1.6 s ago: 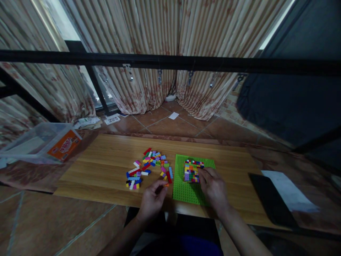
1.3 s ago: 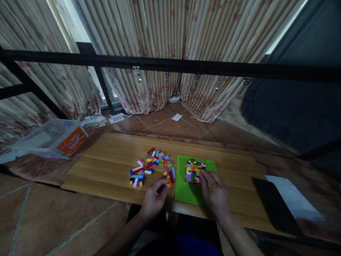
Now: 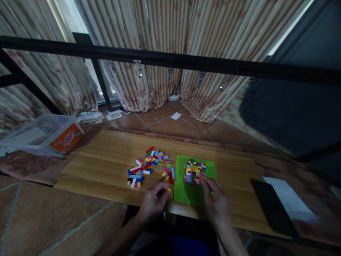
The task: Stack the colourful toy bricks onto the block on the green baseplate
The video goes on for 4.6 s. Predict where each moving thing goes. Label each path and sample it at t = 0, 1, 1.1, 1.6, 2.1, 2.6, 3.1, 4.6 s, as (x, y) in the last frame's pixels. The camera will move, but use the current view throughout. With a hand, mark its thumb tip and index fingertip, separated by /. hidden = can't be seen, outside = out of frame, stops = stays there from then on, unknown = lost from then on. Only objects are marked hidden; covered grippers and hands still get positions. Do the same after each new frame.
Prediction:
small orange brick: (201, 178) (203, 170) (204, 170) hidden hidden hidden hidden hidden
small yellow brick: (169, 190) (169, 189) (169, 190) (169, 189) (169, 189) (169, 191) (208, 177) (202, 166)
long yellow brick: (165, 174) (165, 174) (165, 174) (165, 174) (165, 174) (165, 174) (166, 179) (170, 184)
left hand: (168, 192)/(171, 187) (169, 191)/(172, 188) (169, 191)/(172, 188) (169, 191)/(173, 188) (169, 191)/(171, 186) (169, 194)/(170, 186) (166, 184)/(167, 178) (167, 186)/(170, 187)
right hand: (204, 182)/(199, 177) (205, 172)/(203, 171) (206, 172)/(205, 170) (202, 167)/(203, 164) (206, 171)/(206, 165) (172, 194)/(167, 189) (209, 181)/(207, 179) (201, 165)/(200, 162)

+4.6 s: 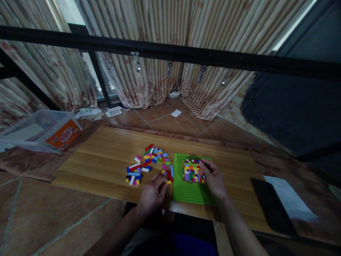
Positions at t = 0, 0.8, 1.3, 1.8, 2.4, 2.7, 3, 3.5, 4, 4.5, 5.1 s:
long yellow brick: (168, 182) (162, 180) (158, 178) stops
small yellow brick: hidden hidden (179, 192) (185, 195) (173, 188) (173, 188) (173, 189) (172, 189) (172, 187) (171, 187) (186, 169)
small lilac brick: hidden hidden hidden (188, 193) (191, 170) (186, 169) (187, 168) hidden hidden hidden hidden
left hand: (165, 184)/(169, 185) (163, 175)/(166, 170) (180, 196)/(182, 197) (187, 199)/(187, 199) (174, 190)/(174, 189) (173, 191)/(174, 190) (173, 191)/(175, 191) (173, 191)/(174, 191) (171, 188)/(172, 187) (172, 189)/(172, 188) (172, 190)/(174, 191)
right hand: (200, 163)/(199, 160) (213, 170)/(210, 167) (185, 195)/(180, 190) (189, 197)/(184, 192) (194, 172)/(190, 171) (189, 169)/(186, 169) (189, 170)/(186, 169) (189, 174)/(186, 169) (186, 182)/(183, 176) (174, 189)/(170, 187) (187, 172)/(186, 172)

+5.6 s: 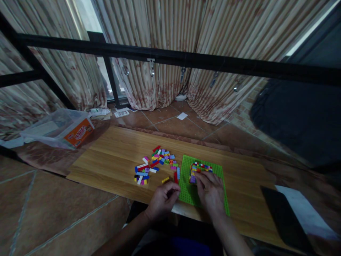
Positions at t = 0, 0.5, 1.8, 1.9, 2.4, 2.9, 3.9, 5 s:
pink square brick: (174, 169) (174, 169) (174, 169) (174, 169) (169, 173) (215, 204) (212, 191) hidden
left hand: (179, 193)/(181, 195) (179, 191)/(180, 193) (159, 170)/(161, 169) (159, 171)/(162, 169) (160, 173)/(164, 171) (160, 173)/(164, 171) (157, 156)/(158, 157) (187, 180)/(198, 169)
right hand: (197, 178)/(193, 174) (198, 179)/(193, 174) (178, 181)/(172, 179) (173, 176)/(169, 174) (171, 174)/(168, 176) (215, 211)/(215, 202) (214, 193)/(211, 191) (200, 171)/(204, 161)

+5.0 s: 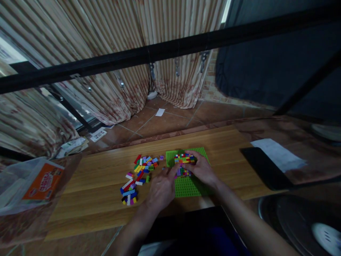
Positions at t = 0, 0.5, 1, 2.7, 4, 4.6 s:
right hand: (183, 164)/(184, 153) (182, 164)/(183, 153) (182, 164)/(183, 154) (183, 162)/(183, 153) (183, 167)/(182, 165) (183, 163)/(183, 161)

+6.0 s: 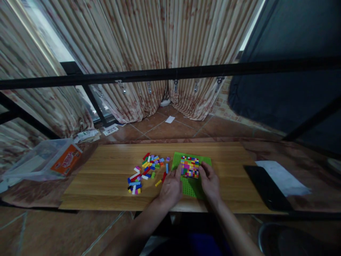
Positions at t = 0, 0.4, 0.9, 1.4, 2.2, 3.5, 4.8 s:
orange square brick: (162, 164) (162, 164) (162, 164) (171, 170) (190, 184) (193, 168) (193, 169)
left hand: (180, 183)/(182, 164) (179, 185)/(185, 168) (179, 185)/(186, 169) (161, 167)/(162, 164) (191, 185)/(192, 186) (188, 180)/(193, 168) (144, 162)/(149, 157)
right hand: (201, 167)/(201, 162) (198, 167)/(198, 162) (198, 168)/(198, 163) (200, 169)/(199, 165) (192, 189)/(189, 181) (197, 170)/(194, 167) (204, 182)/(203, 178)

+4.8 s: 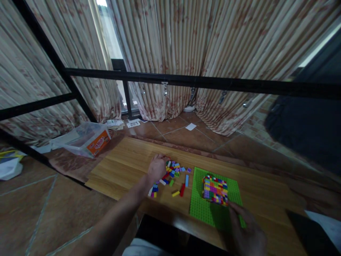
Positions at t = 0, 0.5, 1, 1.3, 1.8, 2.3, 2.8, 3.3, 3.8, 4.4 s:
purple square brick: hidden hidden (171, 171) (205, 201) (217, 213) (225, 191) (225, 191) (224, 188) hidden hidden
left hand: (164, 165)/(170, 161) (173, 166)/(175, 164) (179, 171)/(181, 171) (205, 198)/(207, 196) (218, 211)/(218, 205) (203, 201)/(202, 194) (200, 201)/(202, 197) (199, 202)/(201, 199) (199, 203)/(202, 202) (167, 180)/(173, 176)
right hand: (231, 211)/(228, 204) (233, 216)/(230, 209) (231, 214)/(227, 208) (210, 210)/(208, 199) (220, 217)/(213, 210) (228, 194)/(224, 189) (226, 194)/(224, 188) (228, 188)/(226, 183) (225, 189)/(226, 182) (229, 194)/(229, 188)

